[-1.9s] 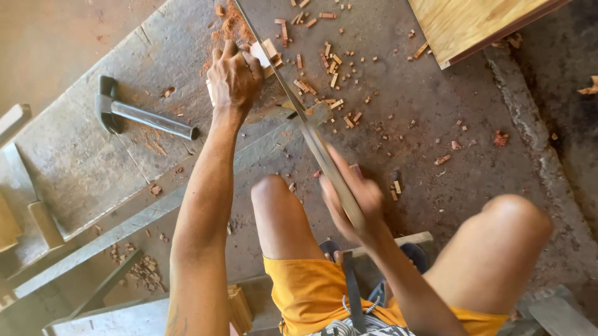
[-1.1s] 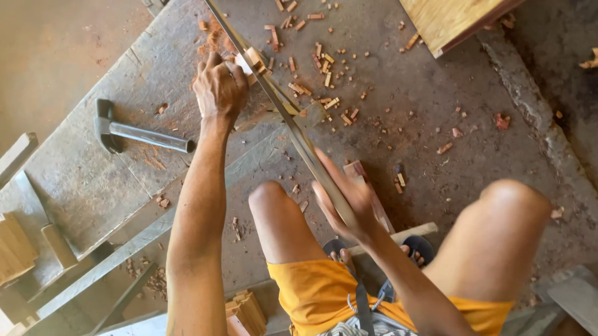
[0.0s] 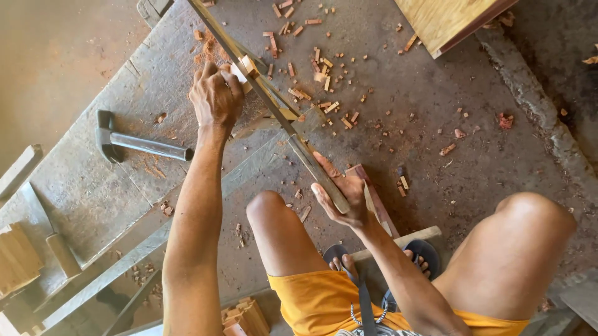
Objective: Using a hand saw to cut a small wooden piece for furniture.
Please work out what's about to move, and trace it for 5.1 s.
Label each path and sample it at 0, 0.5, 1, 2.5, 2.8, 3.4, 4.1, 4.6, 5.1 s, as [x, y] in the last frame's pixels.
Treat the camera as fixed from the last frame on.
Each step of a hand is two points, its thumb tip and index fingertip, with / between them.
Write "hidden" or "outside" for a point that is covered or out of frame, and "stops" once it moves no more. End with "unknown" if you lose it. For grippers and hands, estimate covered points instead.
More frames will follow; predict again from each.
hand saw with wooden handle: [275, 110] [303, 151] [338, 199] [292, 129] [361, 139] [402, 182] [329, 194] [411, 127] [457, 120]
small wooden piece with tenon ends: [227, 80] [226, 97] [226, 103] [228, 96] [228, 88] [235, 110] [263, 110] [264, 124] [265, 138]
left hand: [226, 71]/[232, 70] [236, 88]/[225, 74] [237, 90]/[225, 74] [236, 82]/[225, 65] [236, 82]/[228, 66] [271, 107]/[226, 70] [269, 93]/[252, 73] [259, 133]/[262, 78] [255, 150]/[280, 99]
right hand: [316, 185]/[322, 156] [349, 226]/[354, 193] [391, 284]/[392, 253] [346, 204]/[347, 175] [426, 248]/[421, 206] [387, 130]/[394, 103] [363, 197]/[347, 165] [411, 152]/[420, 113] [443, 139]/[456, 108]

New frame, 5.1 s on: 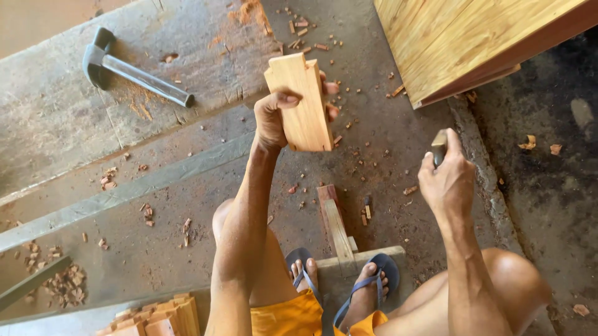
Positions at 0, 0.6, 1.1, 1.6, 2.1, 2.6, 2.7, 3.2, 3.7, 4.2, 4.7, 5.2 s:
hand saw with wooden handle: [440, 146] [359, 153] [414, 144] [365, 154] [400, 146] [377, 155] [366, 163] [359, 163] [357, 162] [404, 147] [372, 160] [374, 160]
small wooden piece with tenon ends: [300, 103] [309, 107] [309, 106] [310, 108] [313, 100] [303, 104] [303, 102] [306, 104] [304, 100] [312, 94] [311, 92] [316, 90]
left hand: [291, 106]/[322, 77] [312, 116]/[331, 83] [318, 78]/[295, 66] [308, 70]/[297, 72] [310, 86]/[305, 63] [325, 83]/[301, 64] [324, 83]/[300, 63] [325, 80]/[305, 65] [326, 78]/[301, 63] [334, 85]/[305, 67] [336, 78]/[296, 68] [311, 74]/[300, 67]
right hand: [427, 158]/[440, 137] [374, 175]/[377, 144] [405, 153]/[422, 130] [369, 173]/[372, 146] [390, 161]/[403, 131] [372, 179]/[380, 146] [370, 185]/[372, 153] [381, 187]/[380, 157] [379, 191]/[378, 159] [396, 173]/[409, 146] [372, 191]/[377, 162] [376, 190]/[380, 159]

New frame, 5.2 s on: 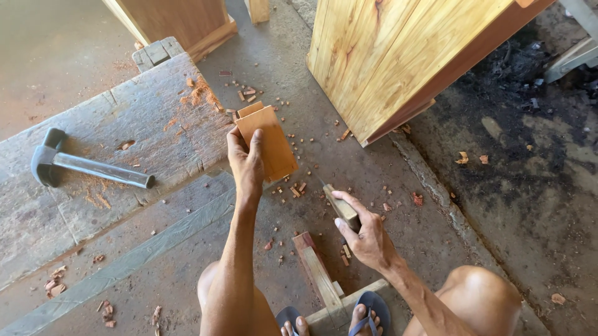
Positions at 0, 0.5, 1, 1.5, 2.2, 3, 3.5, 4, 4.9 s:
hand saw with wooden handle: [331, 194] [331, 195] [332, 191] [321, 203] [338, 190] [340, 193] [334, 207] [326, 219] [268, 152]
small wooden piece with tenon ends: [266, 142] [265, 138] [263, 132] [263, 134] [246, 131] [206, 145] [210, 136] [215, 149] [219, 146]
left hand: [258, 130]/[248, 125] [255, 130]/[253, 128] [255, 128]/[252, 125] [253, 129]/[251, 124] [253, 132]/[241, 135] [188, 162]/[197, 173] [222, 150]/[215, 134] [220, 129]/[216, 121] [229, 121]/[224, 125]
right hand: [338, 221]/[336, 193] [342, 222]/[338, 194] [348, 216]/[344, 189] [342, 231]/[333, 202] [355, 217]/[353, 189] [355, 219]/[352, 192] [349, 237]/[343, 208] [349, 248]/[342, 221] [301, 206]/[304, 180]

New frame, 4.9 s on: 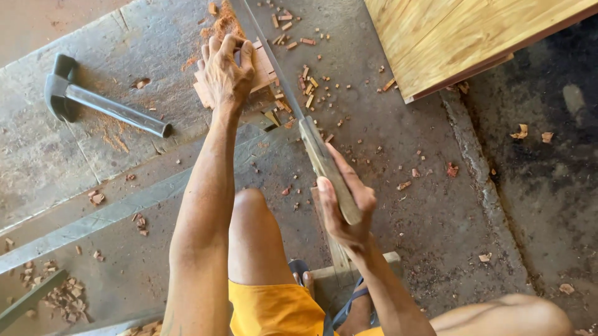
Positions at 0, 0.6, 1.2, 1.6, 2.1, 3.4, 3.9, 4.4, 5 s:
hand saw with wooden handle: [294, 105] [285, 104] [282, 103] [280, 103] [290, 128] [301, 146] [294, 134] [300, 154] [292, 92]
small wooden piece with tenon ends: [235, 75] [234, 79] [237, 82] [237, 81] [236, 83] [238, 82] [237, 85] [238, 107] [243, 86]
left hand: [250, 43]/[243, 47] [249, 48]/[243, 53] [248, 50]/[243, 51] [248, 49]/[242, 49] [247, 50]/[242, 52] [249, 51]/[244, 56] [249, 53]/[243, 58] [245, 56]/[234, 53] [255, 57]/[250, 64]
right hand: [325, 179]/[334, 146] [311, 169]/[321, 136] [308, 163]/[317, 132] [306, 165]/[315, 135] [326, 205]/[331, 175] [343, 232]/[347, 202] [335, 221]/[334, 194] [340, 226]/[347, 199] [319, 161]/[327, 130]

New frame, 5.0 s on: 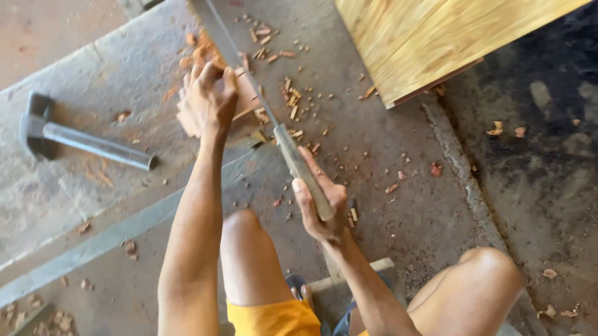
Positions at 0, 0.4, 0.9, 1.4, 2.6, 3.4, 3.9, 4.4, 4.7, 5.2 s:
hand saw with wooden handle: [268, 112] [258, 104] [264, 122] [286, 187] [274, 138] [274, 141] [291, 171] [303, 190] [264, 124] [281, 153]
left hand: [229, 72]/[225, 79] [230, 69]/[225, 74] [230, 69]/[226, 73] [231, 70]/[225, 76] [231, 70]/[226, 76] [218, 70]/[216, 70] [211, 64]/[208, 74] [212, 68]/[209, 77] stops
right hand: [301, 181]/[308, 148] [292, 171]/[299, 139] [298, 193]/[303, 162] [344, 296]/[349, 259] [317, 237]/[322, 204] [310, 211]/[316, 176] [334, 253]/[338, 220] [345, 277]/[348, 254] [296, 192]/[302, 160] [315, 225]/[319, 195]

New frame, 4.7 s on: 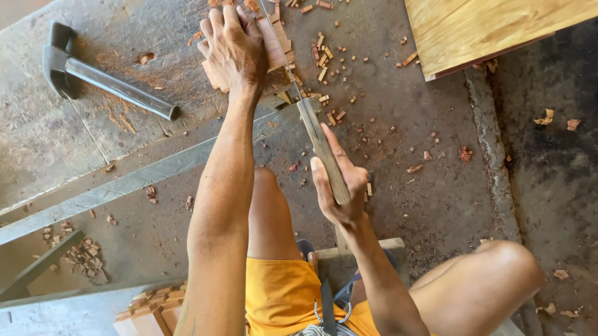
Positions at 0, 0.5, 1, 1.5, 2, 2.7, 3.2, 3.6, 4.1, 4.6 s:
hand saw with wooden handle: [296, 86] [310, 121] [332, 181] [330, 183] [309, 126] [328, 175] [307, 117] [292, 65] [312, 120] [336, 176]
right hand: [322, 168]/[333, 133] [336, 205]/[345, 174] [356, 265]/[367, 236] [358, 265]/[367, 240] [335, 211]/[345, 180] [356, 259]/[367, 227] [335, 212]/[345, 174] [317, 154]/[330, 120] [335, 200]/[346, 169] [360, 264]/[372, 237]

